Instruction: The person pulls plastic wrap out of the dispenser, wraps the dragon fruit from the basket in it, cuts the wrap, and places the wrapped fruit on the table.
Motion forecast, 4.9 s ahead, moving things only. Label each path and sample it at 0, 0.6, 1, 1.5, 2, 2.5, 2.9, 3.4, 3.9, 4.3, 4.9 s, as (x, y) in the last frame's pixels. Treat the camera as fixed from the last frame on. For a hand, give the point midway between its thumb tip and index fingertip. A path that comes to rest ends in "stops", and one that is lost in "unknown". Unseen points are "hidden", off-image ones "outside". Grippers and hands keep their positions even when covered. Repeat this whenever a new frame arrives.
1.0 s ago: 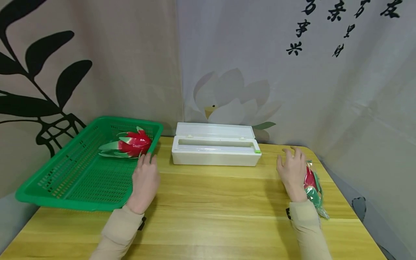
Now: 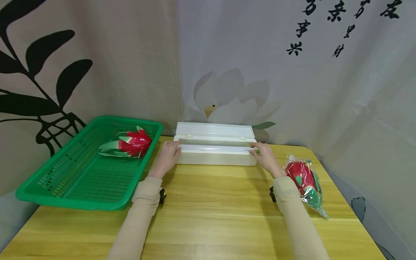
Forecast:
sheet of clear plastic wrap: hidden hidden hidden (217, 147) (217, 146) (216, 140) (216, 138) (216, 137) (217, 135) (216, 133) (218, 132)
left hand: (178, 145) (179, 148) (180, 147) (181, 145) (181, 145) (182, 136) (182, 133) (182, 129) (180, 127) (180, 125) (180, 119)
right hand: (245, 147) (247, 151) (246, 151) (245, 149) (246, 147) (243, 139) (244, 137) (246, 134) (248, 131) (249, 128) (252, 122)

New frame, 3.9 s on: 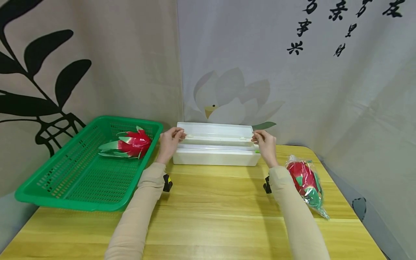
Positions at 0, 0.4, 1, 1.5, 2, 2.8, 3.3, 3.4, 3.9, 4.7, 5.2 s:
sheet of clear plastic wrap: (218, 139) (218, 137) (219, 135) (219, 132) (219, 130) (220, 125) (221, 123) (221, 122) (222, 119) (222, 115) (223, 112)
left hand: (180, 131) (180, 129) (180, 122) (179, 118) (178, 113) (178, 104) (178, 99) (177, 98) (177, 93) (176, 84) (176, 77)
right hand: (250, 133) (251, 130) (254, 124) (256, 120) (257, 116) (261, 108) (263, 102) (263, 102) (267, 97) (270, 88) (274, 82)

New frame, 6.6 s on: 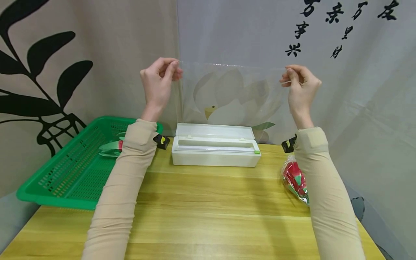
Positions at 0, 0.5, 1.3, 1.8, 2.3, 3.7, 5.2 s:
sheet of clear plastic wrap: (225, 103) (226, 101) (227, 110) (228, 138) (224, 170) (218, 207) (220, 208)
left hand: (175, 62) (174, 56) (167, 79) (159, 129) (151, 187) outside outside
right hand: (282, 66) (287, 61) (302, 85) (312, 132) (308, 199) (272, 253) (281, 248)

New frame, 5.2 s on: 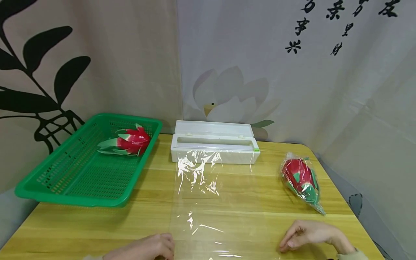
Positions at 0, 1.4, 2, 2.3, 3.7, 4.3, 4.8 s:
red dragon fruit with green leaves: (127, 142) (127, 142) (127, 142) (131, 141) (127, 142) (124, 133) (126, 127)
left hand: outside (170, 252) (150, 145) (140, 133) (133, 141) (132, 132) (135, 127)
right hand: (280, 244) (249, 233) stops

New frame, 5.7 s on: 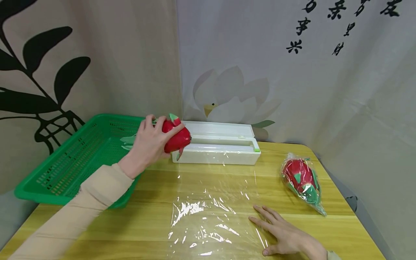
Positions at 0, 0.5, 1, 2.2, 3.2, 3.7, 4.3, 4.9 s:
red dragon fruit with green leaves: (163, 139) (187, 160) (209, 188) (227, 218) stops
left hand: (172, 138) (198, 162) (219, 192) (238, 224) (212, 217) (181, 243) outside (173, 257)
right hand: (250, 234) (250, 234) (250, 234) (251, 235) (258, 230) (264, 229) (264, 258) (264, 254)

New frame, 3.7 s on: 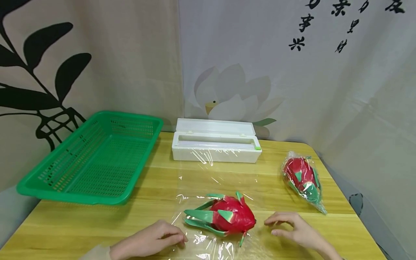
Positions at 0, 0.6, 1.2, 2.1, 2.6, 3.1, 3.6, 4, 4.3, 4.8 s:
red dragon fruit with green leaves: (225, 216) (225, 216) (225, 216) (225, 216) (225, 216) (225, 215) (225, 215) (225, 215) (224, 209) (224, 200)
sheet of clear plastic wrap: (218, 200) (219, 203) (219, 203) (219, 192) (219, 191) (219, 190) (218, 189) (217, 188) (217, 185) (217, 182)
left hand: (181, 240) (171, 258) (173, 254) (188, 209) (197, 201) (205, 213) (204, 218) (203, 210) (205, 204) (204, 193)
right hand: (264, 227) (264, 256) (264, 252) (255, 215) (249, 211) (243, 223) (238, 226) (238, 221) (238, 212) (237, 197)

